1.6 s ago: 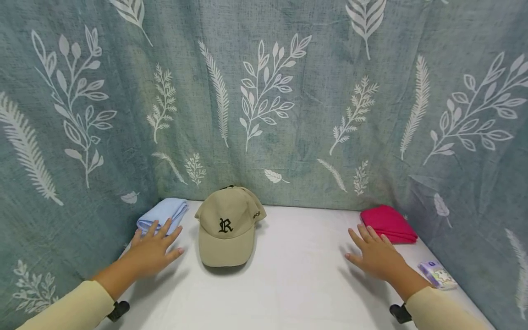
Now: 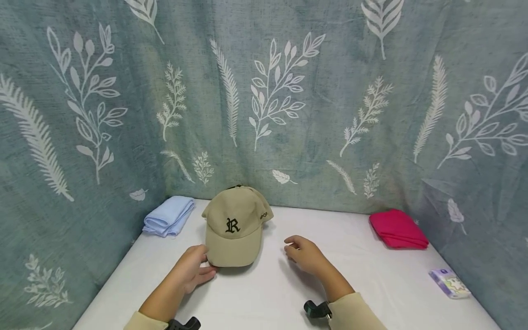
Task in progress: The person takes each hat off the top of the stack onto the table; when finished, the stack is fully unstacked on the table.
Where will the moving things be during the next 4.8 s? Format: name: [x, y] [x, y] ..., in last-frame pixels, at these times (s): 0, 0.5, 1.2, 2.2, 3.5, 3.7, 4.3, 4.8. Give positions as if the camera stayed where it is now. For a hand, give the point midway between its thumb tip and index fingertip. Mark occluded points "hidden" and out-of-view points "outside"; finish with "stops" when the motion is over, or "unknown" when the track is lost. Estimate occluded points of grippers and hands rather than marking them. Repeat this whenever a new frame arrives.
khaki cap with black gothic R: [235, 225] [235, 225] [235, 225] [231, 226] [237, 233] [239, 233] [248, 237] [263, 238]
left hand: [214, 244] [216, 247] [217, 249] [213, 248] [219, 253] [220, 252] [229, 253] [245, 255]
right hand: [290, 241] [285, 234] [273, 224] [266, 221] [273, 225] [274, 225] [285, 225] [298, 225]

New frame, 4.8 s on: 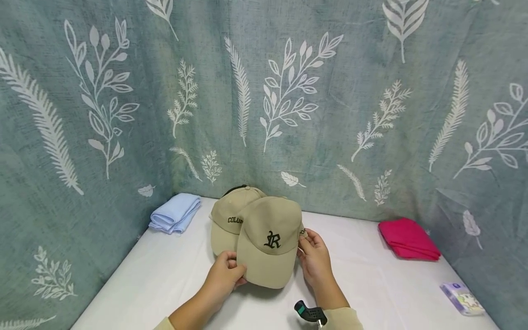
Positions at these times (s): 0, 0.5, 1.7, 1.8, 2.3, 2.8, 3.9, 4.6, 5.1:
khaki cap with black gothic R: [270, 241] [288, 240] [304, 241] stops
left hand: [251, 257] [266, 258] [282, 259] [282, 260] [284, 262] [283, 263] [279, 262] [268, 266] [251, 261]
right hand: [305, 230] [319, 229] [335, 234] [334, 234] [334, 236] [332, 238] [338, 239] [334, 234] [310, 230]

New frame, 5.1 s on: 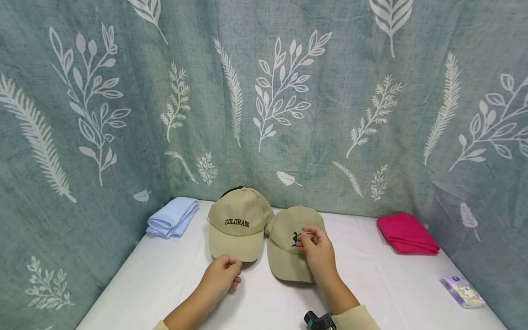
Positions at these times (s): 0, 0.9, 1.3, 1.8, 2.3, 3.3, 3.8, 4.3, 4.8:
khaki COLORADO cap: [238, 225] [238, 225] [238, 225] [238, 225] [237, 224] [234, 230] [237, 232] [243, 232] [252, 237]
left hand: [249, 262] [218, 249] [216, 248] [215, 246] [217, 245] [216, 248] [219, 247] [224, 247] [235, 253]
right hand: [307, 228] [281, 226] [272, 224] [268, 223] [269, 226] [268, 225] [270, 228] [275, 229] [287, 232]

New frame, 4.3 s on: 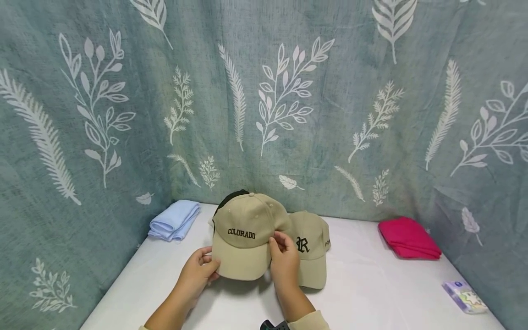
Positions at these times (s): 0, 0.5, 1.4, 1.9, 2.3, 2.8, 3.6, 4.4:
khaki COLORADO cap: [245, 236] [255, 240] [279, 245] [292, 245] [304, 244] [318, 243] [347, 245] [368, 248]
left hand: [226, 250] [237, 257] [260, 261] [272, 261] [283, 260] [297, 258] [323, 259] [343, 258]
right hand: [277, 233] [289, 236] [311, 242] [323, 241] [336, 241] [349, 243] [377, 245] [398, 254]

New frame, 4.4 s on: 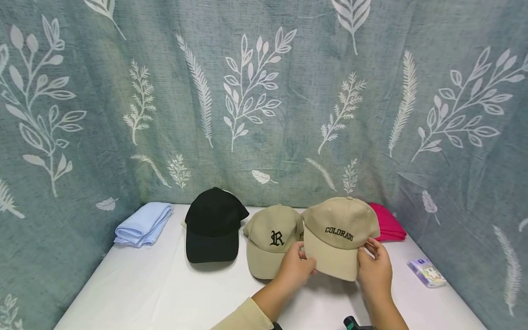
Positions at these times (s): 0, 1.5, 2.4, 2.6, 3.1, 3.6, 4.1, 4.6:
khaki COLORADO cap: [339, 237] [335, 246] [331, 247] stops
left hand: [316, 248] [326, 274] [319, 269] [320, 277] [306, 280] [267, 273] [245, 262] [218, 258]
right hand: [367, 239] [361, 246] [353, 248] [355, 247] [352, 247] [338, 261] [338, 263] [336, 252]

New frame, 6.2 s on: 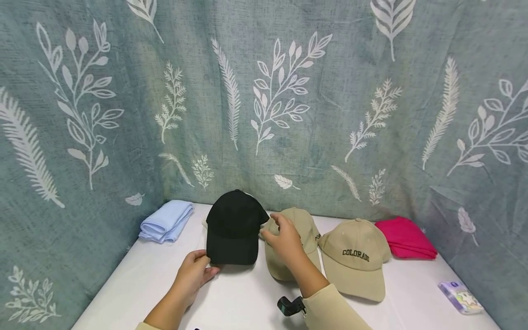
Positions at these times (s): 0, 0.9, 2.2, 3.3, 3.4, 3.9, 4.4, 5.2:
plain black cap: [234, 227] [234, 227] [233, 229] [240, 236] [240, 237] [252, 246] [265, 254] [298, 273]
left hand: [216, 250] [216, 249] [219, 252] [226, 256] [227, 256] [235, 261] [248, 270] [279, 289]
right hand: [273, 220] [259, 225] [258, 229] [273, 230] [274, 231] [282, 237] [295, 243] [329, 258]

